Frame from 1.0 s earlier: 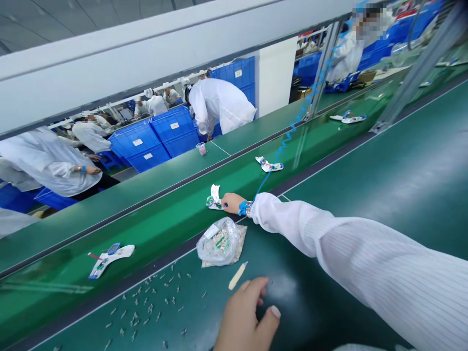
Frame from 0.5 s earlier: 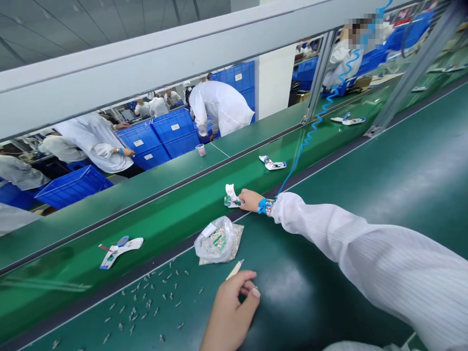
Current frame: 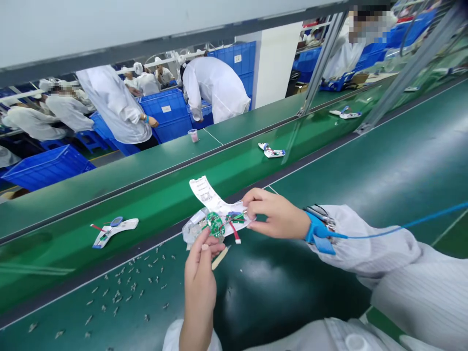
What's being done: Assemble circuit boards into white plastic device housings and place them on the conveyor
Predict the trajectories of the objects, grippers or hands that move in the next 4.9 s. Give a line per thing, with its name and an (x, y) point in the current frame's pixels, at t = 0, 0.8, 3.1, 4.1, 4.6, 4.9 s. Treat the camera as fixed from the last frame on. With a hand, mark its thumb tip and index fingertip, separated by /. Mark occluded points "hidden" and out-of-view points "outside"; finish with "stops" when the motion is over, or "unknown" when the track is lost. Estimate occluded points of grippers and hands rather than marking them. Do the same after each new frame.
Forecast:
white plastic device housing with circuit board: (218, 209) (224, 292) (229, 294) (235, 278) (247, 204) (253, 155)
left hand: (206, 239)/(208, 230) (227, 268)/(220, 250) (219, 287)/(214, 250) (242, 287)/(232, 257) (240, 274)/(222, 236) (254, 290)/(249, 254)
right hand: (249, 220)/(254, 221) (239, 247)/(237, 249) (234, 274)/(261, 278) (248, 272)/(272, 278) (248, 180)/(250, 188) (233, 169)/(235, 165)

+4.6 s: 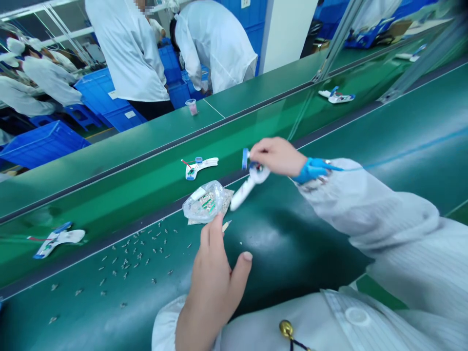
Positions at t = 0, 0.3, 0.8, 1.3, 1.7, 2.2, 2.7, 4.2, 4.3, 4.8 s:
white plastic device housing with circuit board: (250, 178) (262, 118) stops
white plastic device housing with circuit board: (199, 167) (199, 167) (209, 160) (222, 212) (224, 230) (225, 259) (228, 251) (215, 258) (217, 262) (231, 282)
left hand: (240, 247)/(223, 212) (253, 261)/(249, 229) (231, 244)/(235, 232) (221, 213)/(206, 203) (220, 215)/(208, 198) (203, 231)/(200, 216) (221, 238)/(206, 221) (176, 228)/(173, 214) (180, 230)/(178, 212) (200, 229)/(201, 212)
right hand: (251, 155)/(253, 164) (234, 144)/(236, 139) (221, 164)/(221, 159) (246, 195)/(238, 194) (239, 204)/(239, 204) (252, 218)/(229, 207) (210, 233)/(214, 237) (227, 225)/(242, 238) (232, 207)/(231, 216) (217, 235)/(220, 250)

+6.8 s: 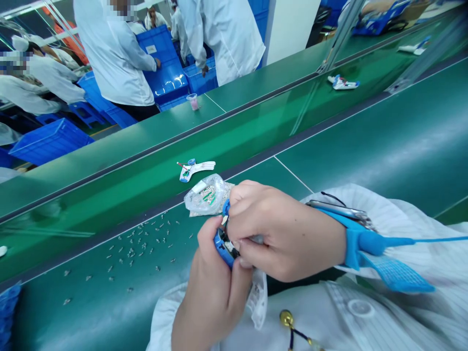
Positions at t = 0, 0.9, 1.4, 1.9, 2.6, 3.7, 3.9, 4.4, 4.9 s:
white plastic device housing with circuit board: (241, 259) (244, 232) (253, 139) (338, 79) stops
white plastic device housing with circuit board: (196, 170) (196, 170) (196, 170) (221, 150) (269, 218) (234, 234) (239, 238) (236, 229) (240, 234)
left hand: (241, 252)/(223, 216) (248, 241)/(241, 217) (247, 239)/(228, 206) (248, 243)/(243, 217) (231, 229)/(234, 202) (231, 223)/(226, 218) (236, 230)/(226, 232) (228, 231)/(221, 217) (228, 228)/(220, 215)
right hand: (237, 237)/(261, 250) (253, 227)/(270, 246) (259, 130)/(257, 137) (229, 155)/(231, 151) (284, 212)/(255, 202) (235, 219)/(232, 222) (232, 228)/(233, 233) (220, 204)/(210, 207) (223, 214)/(226, 221)

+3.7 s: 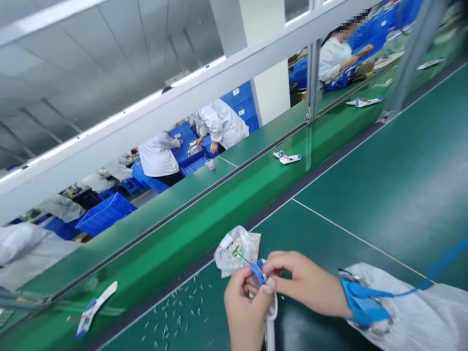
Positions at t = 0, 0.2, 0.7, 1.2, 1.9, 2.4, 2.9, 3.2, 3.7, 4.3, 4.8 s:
white plastic device housing with circuit board: (267, 292) (272, 296) (267, 286) (271, 291) (279, 311) (295, 332) (297, 338) (297, 345) (302, 334) (277, 171) (277, 171)
white plastic device housing with circuit board: (95, 308) (95, 308) (95, 308) (95, 308) (95, 308) (95, 308) (95, 308) (95, 308) (95, 308) (95, 308) (173, 244)
left hand: (266, 281)/(259, 275) (273, 290)/(263, 294) (263, 292)/(254, 274) (262, 287)/(252, 272) (257, 286)/(245, 263) (266, 304)/(253, 267) (266, 304)/(255, 268) (278, 309)/(257, 267) (290, 302)/(265, 265) (206, 257)/(199, 251) (189, 238)/(185, 237)
right hand: (268, 276)/(266, 279) (267, 287)/(270, 293) (250, 259)/(241, 263) (254, 271)/(259, 279) (267, 278)/(278, 299) (276, 289)/(310, 297) (278, 289)/(309, 305) (281, 296)/(308, 298) (284, 291)/(311, 304) (274, 197)/(279, 202) (300, 224)/(301, 231)

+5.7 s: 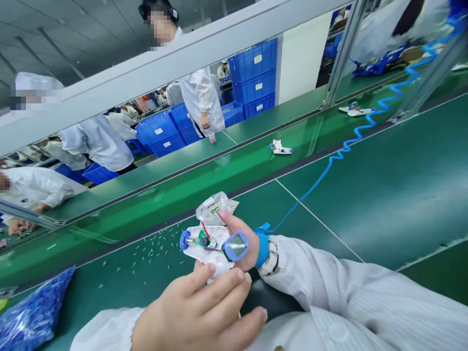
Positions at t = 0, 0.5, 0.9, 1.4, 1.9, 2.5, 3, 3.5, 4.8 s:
white plastic device housing with circuit board: (214, 252) (195, 265) (175, 247) (174, 249) (197, 249) (197, 231) hidden (201, 231) (205, 265)
left hand: (250, 310)/(255, 310) (192, 279)/(208, 285) (203, 262)/(211, 256) (185, 251)/(192, 239) (213, 258)/(203, 247) (212, 255)/(207, 245) unknown
right hand: (217, 210)/(192, 249) (200, 219)/(185, 237) (197, 221)/(199, 225) (202, 235)/(200, 222) (201, 249)/(204, 254) (203, 243)/(207, 249) (211, 227)/(213, 231) (208, 236)/(209, 242) (212, 244)/(230, 255)

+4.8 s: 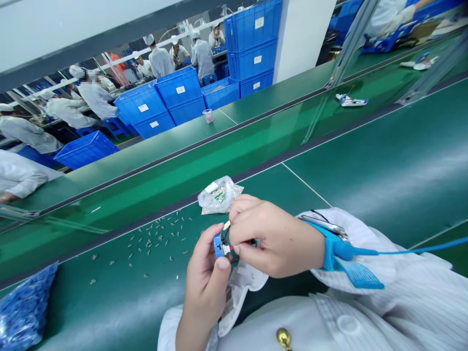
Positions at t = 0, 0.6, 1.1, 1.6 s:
white plastic device housing with circuit board: (240, 273) (248, 271) (258, 282) (252, 274)
left hand: (223, 252)/(223, 226) (233, 257)/(222, 235) (241, 268)/(235, 242) (235, 254)/(225, 233)
right hand: (235, 240)/(260, 252) (235, 248)/(256, 262) (247, 255)/(269, 269) (240, 246)/(246, 265)

